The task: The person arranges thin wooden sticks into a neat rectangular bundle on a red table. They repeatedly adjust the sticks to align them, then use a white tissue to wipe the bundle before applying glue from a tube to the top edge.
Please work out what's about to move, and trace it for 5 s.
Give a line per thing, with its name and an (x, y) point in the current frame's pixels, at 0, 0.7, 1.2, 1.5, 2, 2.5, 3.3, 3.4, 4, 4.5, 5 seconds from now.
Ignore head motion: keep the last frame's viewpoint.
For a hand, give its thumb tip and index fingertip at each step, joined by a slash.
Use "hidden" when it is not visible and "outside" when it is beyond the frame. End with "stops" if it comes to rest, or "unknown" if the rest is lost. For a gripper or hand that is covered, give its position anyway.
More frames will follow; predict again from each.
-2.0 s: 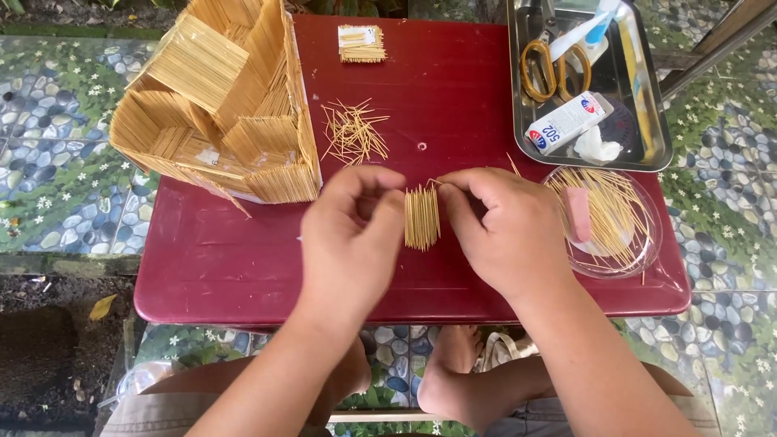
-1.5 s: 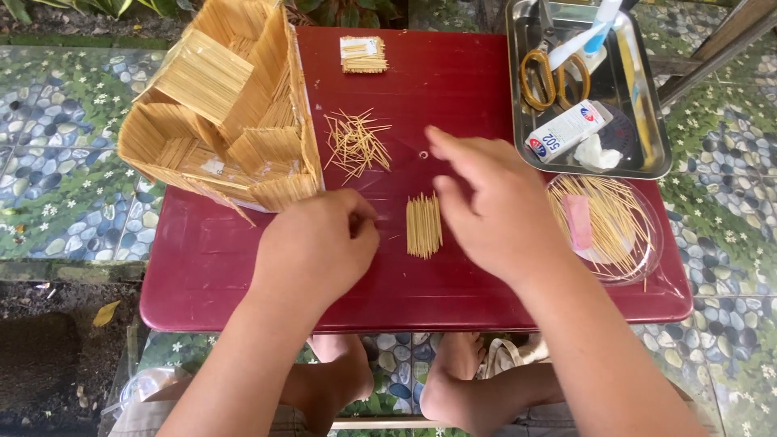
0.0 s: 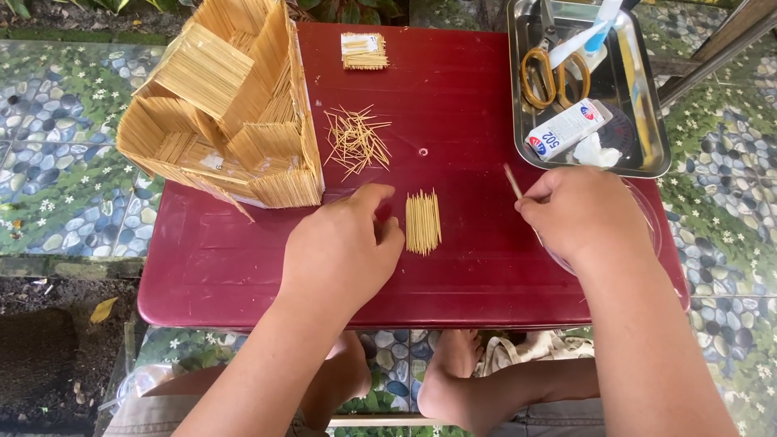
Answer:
single thin wooden stick: (511, 183) (497, 195) (503, 224) (504, 230) (444, 224) (439, 227) (438, 227) (438, 227) (440, 228) hidden hidden
single thin wooden stick: (514, 181) (500, 192) (495, 188) (495, 188) (495, 188) (495, 188) (459, 205) (444, 209) hidden hidden hidden
left hand: (387, 222)/(386, 192) (390, 226)/(390, 203) (387, 225)/(389, 201) (388, 229)/(388, 206) (390, 227)/(388, 204) (395, 231)/(393, 205) (396, 231)/(394, 206) (395, 230)/(393, 205) (439, 283)/(416, 175) (433, 258)/(420, 187) (433, 255)/(418, 186)
right hand: (525, 201)/(524, 207) (512, 214)/(518, 216) (517, 229)/(512, 233) (502, 228)/(512, 241) (464, 222)/(467, 217) (445, 234)/(440, 219) (464, 217)/(469, 221) (450, 223)/(453, 224) (446, 237)/(444, 185) (440, 250)/(435, 190) (440, 249)/(435, 193)

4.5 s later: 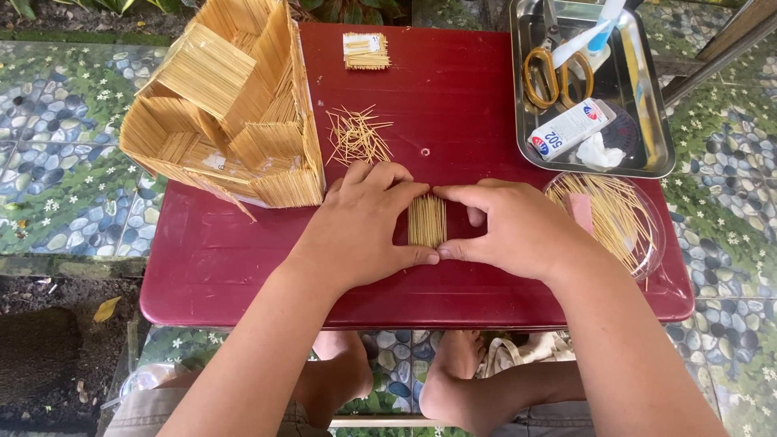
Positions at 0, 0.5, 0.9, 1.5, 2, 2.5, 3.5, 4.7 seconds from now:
left hand: (437, 259)/(423, 187) (436, 257)/(422, 187) (435, 256)/(425, 192) (410, 254)/(395, 191) (407, 245)/(400, 189) (399, 234)/(398, 199) (420, 250)/(408, 186) (403, 227)/(399, 203)
right hand: (444, 251)/(438, 191) (443, 251)/(438, 194) (443, 251)/(438, 195) (428, 258)/(434, 190) (430, 254)/(432, 192) (427, 255)/(431, 193) (427, 253)/(431, 191) (456, 237)/(450, 193)

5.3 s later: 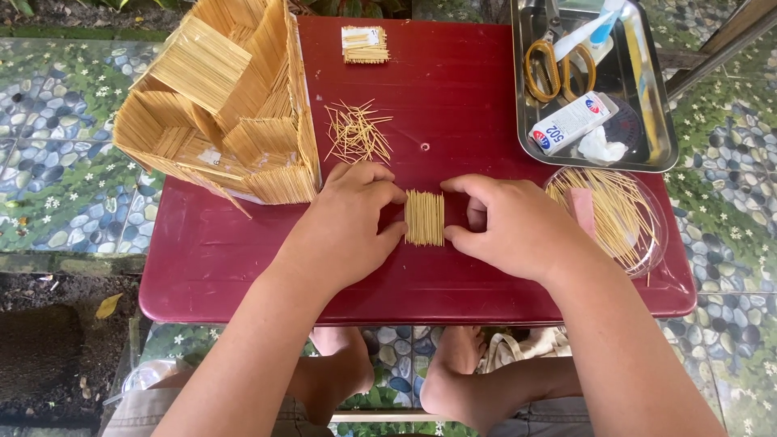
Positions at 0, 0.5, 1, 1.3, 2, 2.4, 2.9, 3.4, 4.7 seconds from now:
left hand: (401, 225)/(398, 201) (398, 226)/(397, 202) (402, 226)/(403, 203) (407, 227)/(408, 203) stops
right hand: (452, 238)/(450, 192) (455, 239)/(447, 198) (446, 237)/(444, 211) (444, 235)/(440, 209) (440, 235)/(431, 207) (442, 235)/(433, 208) (440, 234)/(430, 207) (440, 238)/(432, 210) (436, 239)/(432, 212)

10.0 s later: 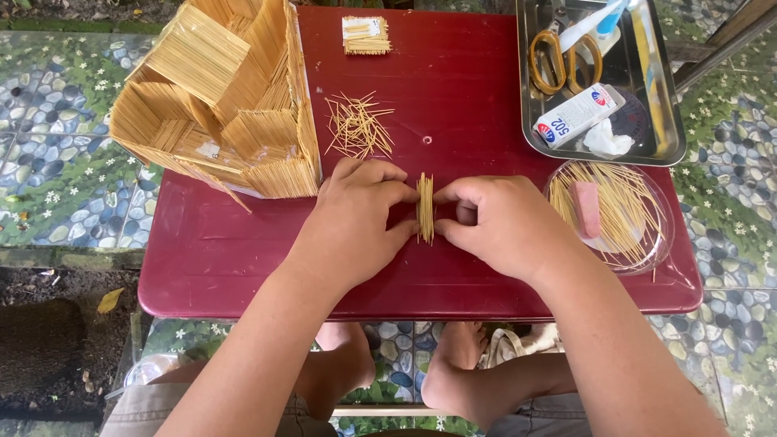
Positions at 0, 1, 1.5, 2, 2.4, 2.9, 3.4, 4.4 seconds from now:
right hand: (441, 229)/(435, 206) (446, 234)/(441, 205) (442, 239)/(440, 213) (442, 239)/(445, 205) (446, 237)/(449, 201) (445, 236)/(448, 210) (454, 238)/(459, 208) (461, 263)/(436, 262)

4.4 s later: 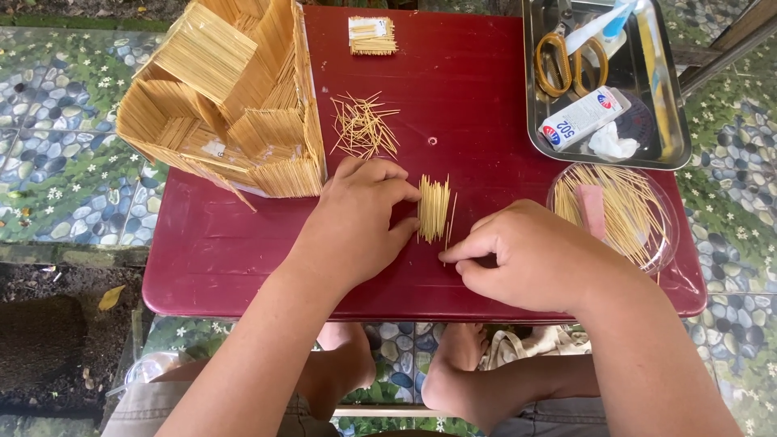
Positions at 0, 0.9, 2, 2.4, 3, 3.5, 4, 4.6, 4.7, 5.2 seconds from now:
single thin wooden stick: (444, 248) (467, 266) (471, 210) (462, 207) (448, 207) (444, 209) (444, 211) (443, 209) (444, 209) (442, 202)
left hand: (415, 222)/(415, 199) (409, 212)/(415, 197) (440, 209)/(446, 195) (453, 211)/(457, 215) (449, 209)/(450, 221) (446, 206)/(447, 216) (444, 207)/(444, 221) (441, 205)/(439, 221) (441, 203)/(437, 219) (436, 200)/(429, 216)
right hand: (466, 264)/(441, 263) (458, 262)/(489, 278) (486, 212)/(469, 208) (474, 214)/(464, 209) (445, 239)/(439, 176) (439, 249)/(442, 182) (443, 247)/(443, 183) (452, 237)/(449, 187) (455, 229)/(452, 190) (452, 218)/(446, 179)

